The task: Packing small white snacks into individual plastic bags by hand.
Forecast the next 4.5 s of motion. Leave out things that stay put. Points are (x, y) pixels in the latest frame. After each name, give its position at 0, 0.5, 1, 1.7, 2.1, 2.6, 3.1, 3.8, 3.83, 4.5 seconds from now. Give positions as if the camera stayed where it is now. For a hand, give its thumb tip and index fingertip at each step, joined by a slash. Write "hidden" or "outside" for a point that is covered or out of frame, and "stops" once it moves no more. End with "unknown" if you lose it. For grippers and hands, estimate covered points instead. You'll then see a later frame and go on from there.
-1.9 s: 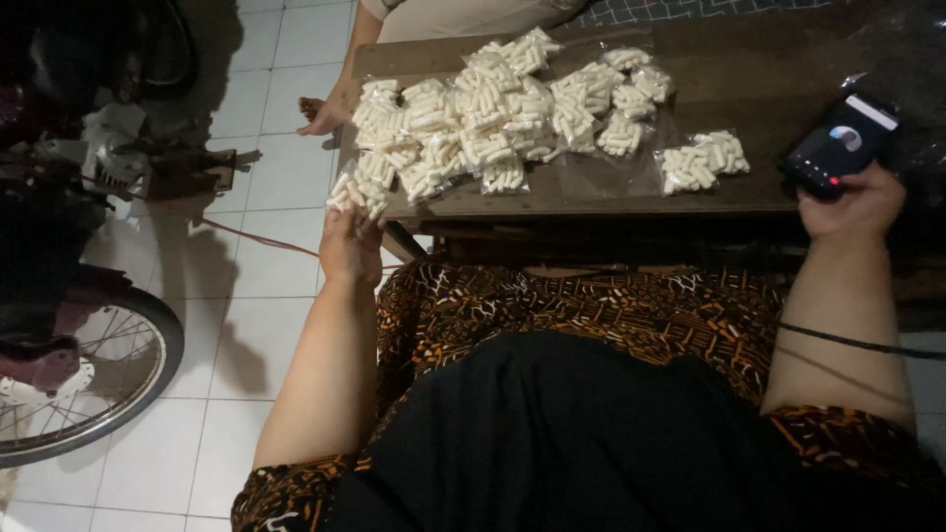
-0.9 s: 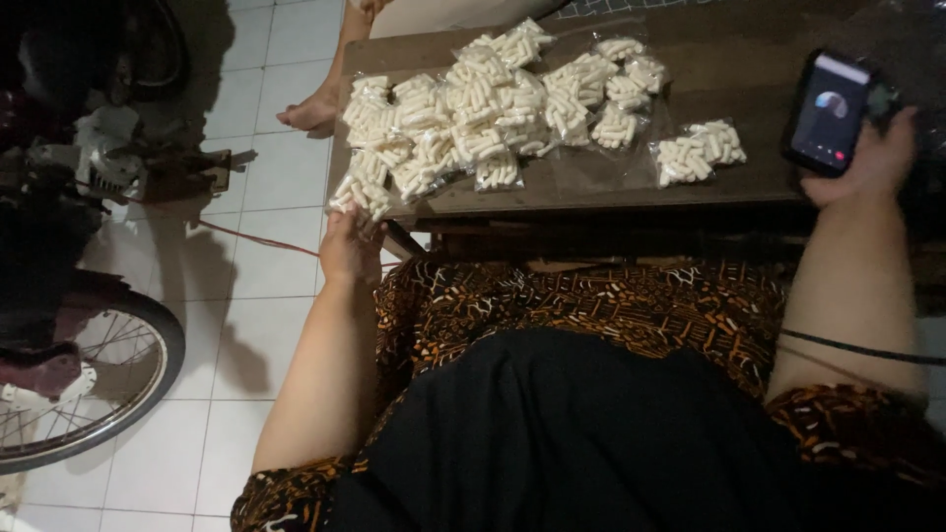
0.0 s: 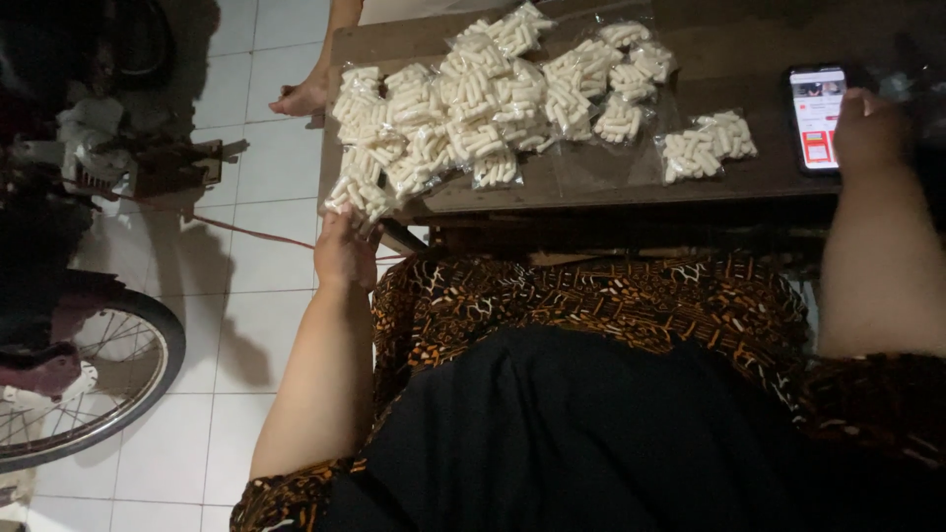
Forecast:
small bag of white snacks: (359, 195) (385, 199) (413, 229) (457, 243) (556, 175) (535, 176) stops
small bag of white snacks: (690, 155) (690, 155) (690, 155) (690, 155) (690, 155) (690, 155) (679, 158) (469, 270) stops
left hand: (345, 208)/(352, 199) (385, 214)/(381, 211) (429, 233)/(414, 201) (449, 245)/(444, 226) (414, 234)/(413, 218) (426, 240)/(424, 223) (426, 242)/(428, 226) (482, 273)/(473, 244) (483, 270)/(474, 245) (475, 264)/(468, 248)
right hand: (852, 97)/(844, 98) (808, 52)/(821, 8) unknown

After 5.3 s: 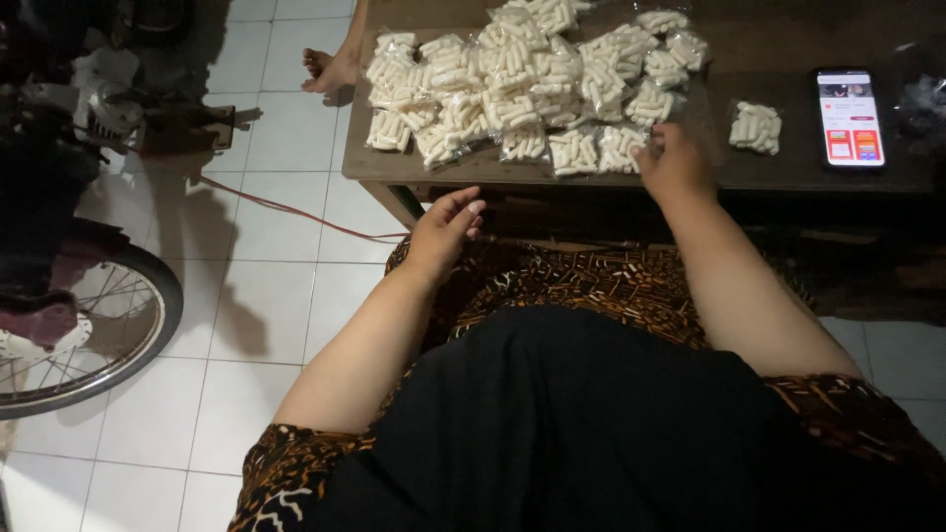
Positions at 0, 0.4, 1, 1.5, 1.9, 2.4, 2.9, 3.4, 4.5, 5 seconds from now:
small bag of white snacks: (755, 127) (749, 118) (510, 189) (506, 222) (510, 226) (509, 222) (504, 223) (505, 218) (616, 139) (616, 139)
left hand: (474, 209)/(475, 194) (476, 211)/(477, 196) (487, 217)/(493, 198) (509, 226)/(505, 216) (513, 231)/(509, 218) (506, 223)/(506, 213) (503, 218)/(499, 221) (509, 226)/(501, 216) (496, 222)/(491, 204) (496, 232)/(493, 210)
right hand: (642, 150)/(660, 130) (721, 143)/(745, 111) (530, 224)/(524, 197) (523, 221)/(525, 200) (535, 208)/(530, 201) (524, 232)/(526, 197) (523, 243)/(526, 206) (530, 234)/(532, 195) (591, 196)/(596, 149) unknown

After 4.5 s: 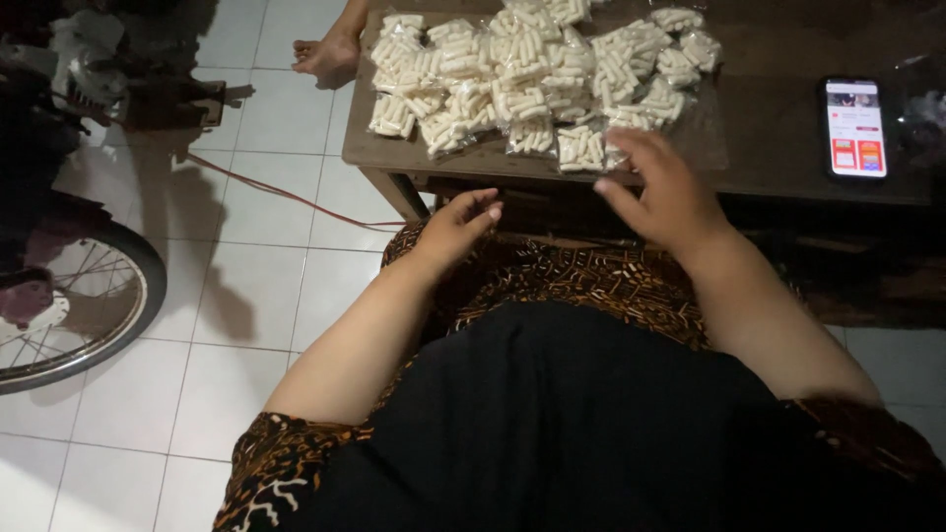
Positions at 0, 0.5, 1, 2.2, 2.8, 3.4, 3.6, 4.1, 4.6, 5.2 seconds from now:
small bag of white snacks: hidden hidden hidden (667, 67) (526, 201) (499, 182) (508, 209) (516, 209) (508, 215) (496, 207)
left hand: (502, 212)/(497, 193) (501, 222)/(499, 200) (494, 229)/(490, 204) (484, 222)/(477, 195) (508, 217)/(500, 196) (481, 199)/(478, 190) (497, 214)/(492, 197) (508, 210)/(504, 197) (487, 199)/(495, 193) (455, 187)/(492, 176)

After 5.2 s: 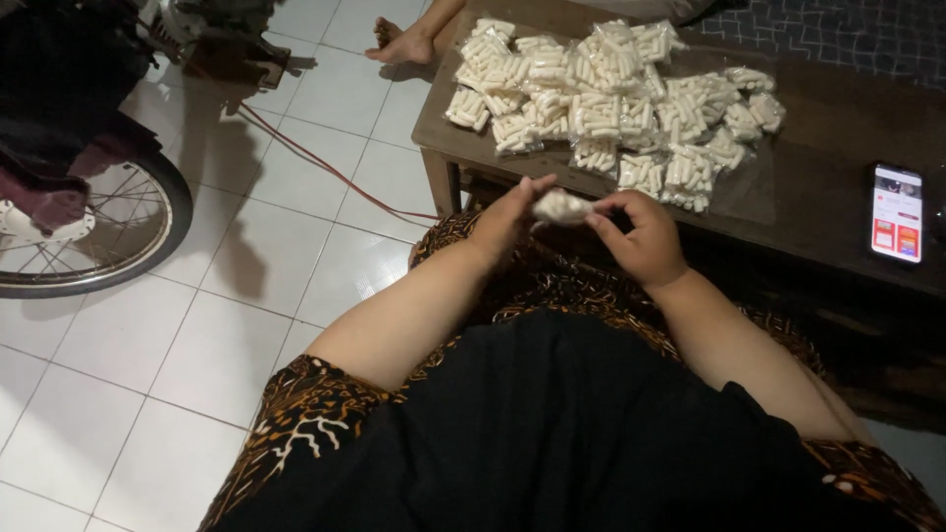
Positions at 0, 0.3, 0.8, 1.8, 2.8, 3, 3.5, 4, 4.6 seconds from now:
small bag of white snacks: (562, 207) (569, 220) (561, 231) (559, 224) (582, 222) (585, 224) (570, 225) (577, 216) (569, 216)
left hand: (533, 178)/(561, 180) (565, 215)/(562, 203) (555, 197)/(557, 196) (530, 176)/(545, 176) (561, 215)/(558, 209) (556, 209)/(554, 208) (551, 203)/(550, 200) (559, 226)/(556, 213) (543, 189)/(561, 199)
right hand: (590, 220)/(595, 207) (592, 208)/(587, 202) (590, 210)/(582, 214) (585, 231)/(585, 220) (599, 205)/(602, 193) (603, 206)/(604, 193) (586, 218)/(591, 196) (592, 212)/(594, 196) (582, 231)/(584, 210)

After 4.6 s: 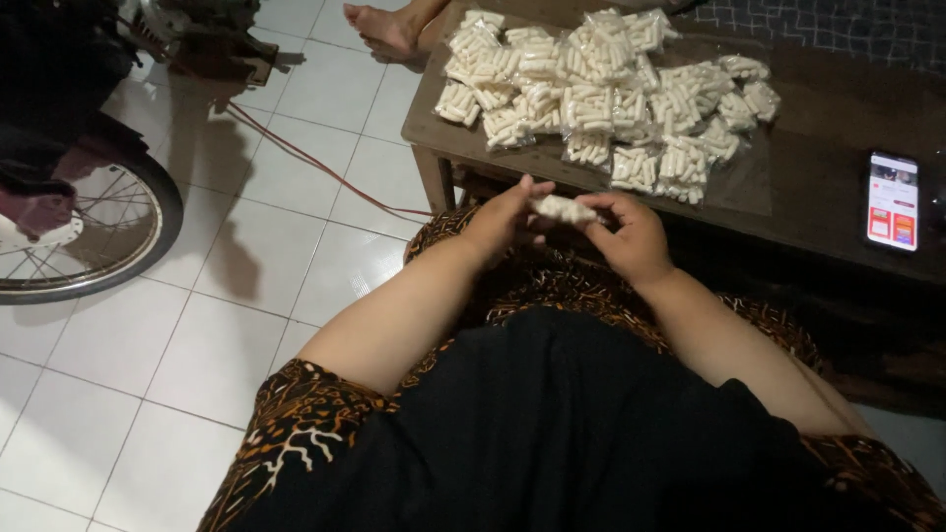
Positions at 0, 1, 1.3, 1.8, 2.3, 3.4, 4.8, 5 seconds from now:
small bag of white snacks: (565, 210) (565, 219) (559, 224) (557, 217) (563, 224) (680, 110) (658, 130) (658, 130)
small bag of white snacks: hidden hidden hidden hidden hidden hidden (519, 134) (542, 164)
left hand: (537, 183)/(555, 192) (551, 197)/(551, 194) (549, 193)/(547, 193) (545, 185)/(544, 185) (531, 186)/(538, 181) (502, 181)/(508, 169) (514, 152)/(527, 142) (541, 179)/(544, 159)
right hand: (578, 225)/(580, 204) (587, 205)/(581, 196) (583, 209)/(575, 204) (560, 230)/(562, 233) (571, 234)/(571, 224) (685, 124)/(706, 100) (532, 180)/(522, 165) (554, 174)/(563, 132)

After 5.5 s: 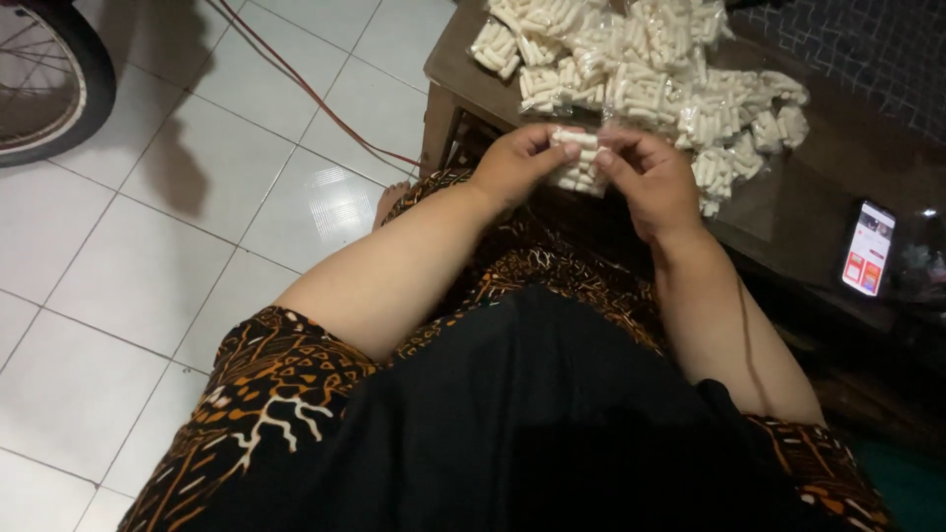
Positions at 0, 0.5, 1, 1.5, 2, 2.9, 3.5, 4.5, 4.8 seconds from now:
small bag of white snacks: (579, 158) (581, 141) (589, 144) (592, 175) (588, 167) (584, 187) stops
left hand: (581, 150)/(580, 138) (576, 142)/(572, 105) (576, 163)/(579, 110) (588, 173)/(590, 146) (588, 163)/(582, 144) (570, 145)/(579, 140) (584, 150)/(585, 139) (565, 146)/(574, 124) (587, 171)/(581, 157)
right hand: (597, 155)/(604, 135) (602, 173)/(604, 153) (635, 151)/(641, 145) (651, 133)/(652, 137) (648, 149)/(632, 116) (620, 168)/(617, 150) (645, 155)/(632, 128) (593, 200)/(607, 172) (600, 178)/(601, 166)

